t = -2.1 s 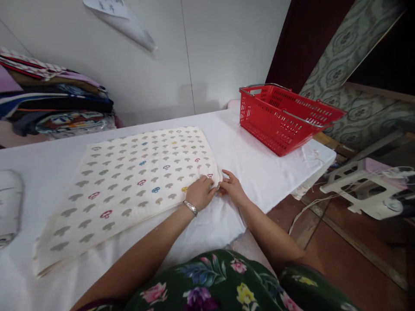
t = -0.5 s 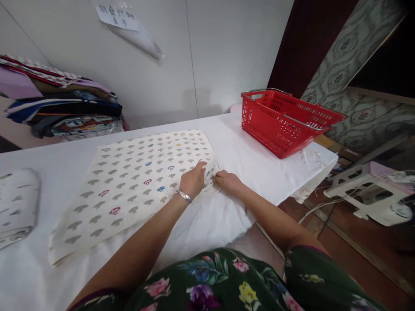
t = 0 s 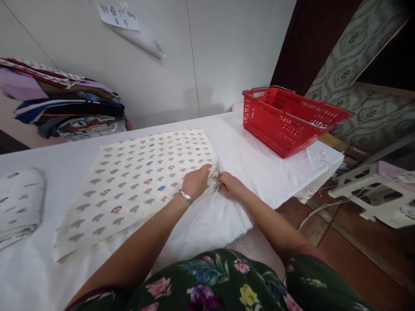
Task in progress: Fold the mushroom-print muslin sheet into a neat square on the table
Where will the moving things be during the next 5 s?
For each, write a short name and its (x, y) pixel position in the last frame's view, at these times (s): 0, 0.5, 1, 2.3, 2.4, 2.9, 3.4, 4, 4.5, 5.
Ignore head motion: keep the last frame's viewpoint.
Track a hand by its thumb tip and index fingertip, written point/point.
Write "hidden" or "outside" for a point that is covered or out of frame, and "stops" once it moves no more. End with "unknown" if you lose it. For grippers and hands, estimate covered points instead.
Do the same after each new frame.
left hand: (208, 173)/(209, 167) (212, 177)/(212, 175) (212, 178)/(213, 181) (210, 177)/(208, 175) (209, 176)/(209, 175) (215, 180)/(215, 181) (216, 181)/(217, 181) (195, 190)/(201, 181) (187, 193)/(194, 190) (192, 194)/(198, 193)
right hand: (223, 184)/(217, 183) (223, 180)/(216, 179) (221, 180)/(215, 179) (225, 182)/(219, 180) (225, 186)/(217, 185) (224, 180)/(217, 177) stops

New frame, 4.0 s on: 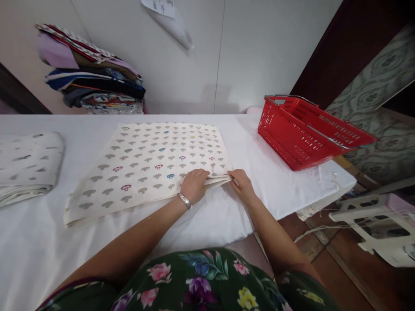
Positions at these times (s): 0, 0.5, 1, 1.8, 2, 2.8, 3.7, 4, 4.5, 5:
left hand: (202, 184)/(209, 176) (195, 185)/(201, 184) (199, 187)/(205, 187) (204, 192)/(206, 193) (205, 191)/(206, 193) (209, 192)/(211, 191) (198, 187)/(206, 182) (197, 188)/(206, 187) (199, 188)/(205, 188) (207, 194)/(208, 186)

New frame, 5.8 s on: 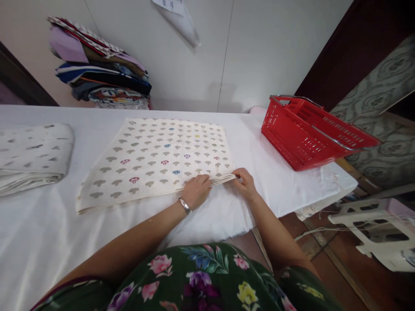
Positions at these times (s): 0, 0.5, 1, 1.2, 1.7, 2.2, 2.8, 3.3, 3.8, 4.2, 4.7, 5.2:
left hand: (210, 187)/(212, 184) (209, 181)/(209, 181) (208, 181)/(207, 184) (209, 188)/(210, 189) (208, 192)/(214, 183) (207, 194)/(211, 193) (199, 193)/(202, 194) (109, 206)/(114, 197) (82, 216)/(81, 211) (64, 215)/(66, 215) (63, 226)/(73, 214) (72, 219)/(77, 220)
right hand: (235, 178)/(232, 177) (234, 176)/(229, 174) (234, 178)/(230, 177) (236, 184)/(232, 182) (233, 190)/(227, 185) (229, 194)/(225, 191) (225, 197)/(220, 193) (226, 199)/(222, 194) (227, 198)/(223, 193) (227, 199)/(225, 192) stops

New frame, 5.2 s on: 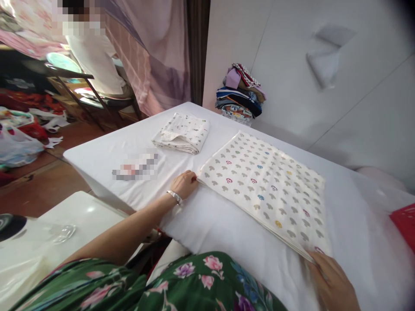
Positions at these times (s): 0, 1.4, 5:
mushroom-print muslin sheet: (263, 179) (261, 179) (255, 174)
right hand: (310, 266)/(308, 254) (305, 265)/(303, 252) (309, 251)/(299, 244)

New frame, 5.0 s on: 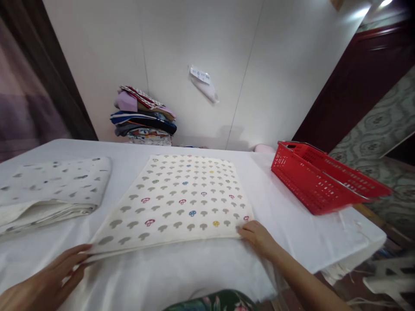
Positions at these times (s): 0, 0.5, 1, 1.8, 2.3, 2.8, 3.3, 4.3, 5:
mushroom-print muslin sheet: (184, 195) (182, 199) (185, 200) (187, 200) (186, 201) (185, 202) (185, 203) (184, 204) (184, 208)
right hand: (245, 233)/(238, 232) (247, 244)/(238, 236) (249, 245)/(240, 236) (224, 246)/(218, 243) (216, 240)/(214, 242) (216, 247)/(213, 245) (218, 238)/(213, 237) (217, 235)/(213, 235) (218, 238)/(213, 235)

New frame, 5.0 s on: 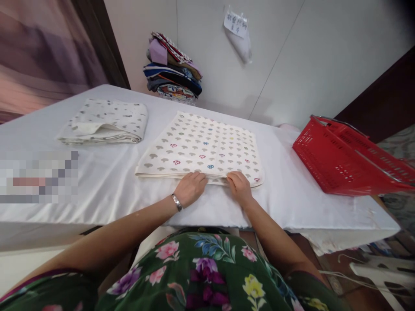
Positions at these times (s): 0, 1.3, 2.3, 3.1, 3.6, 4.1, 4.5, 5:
mushroom-print muslin sheet: (205, 151) (205, 150) (205, 155) (205, 157) (202, 156) (202, 162) (204, 158) (204, 155)
left hand: (203, 184)/(204, 186) (201, 188)/(203, 190) (187, 185)/(192, 180) (128, 175)/(141, 169) (161, 131)/(158, 132) unknown
right hand: (229, 179)/(225, 176) (222, 172)/(217, 170) (216, 188)/(211, 186) (242, 194)/(237, 191) (255, 153)/(252, 154) (248, 134)/(252, 132) (248, 129)/(248, 131) (228, 129)/(227, 126)

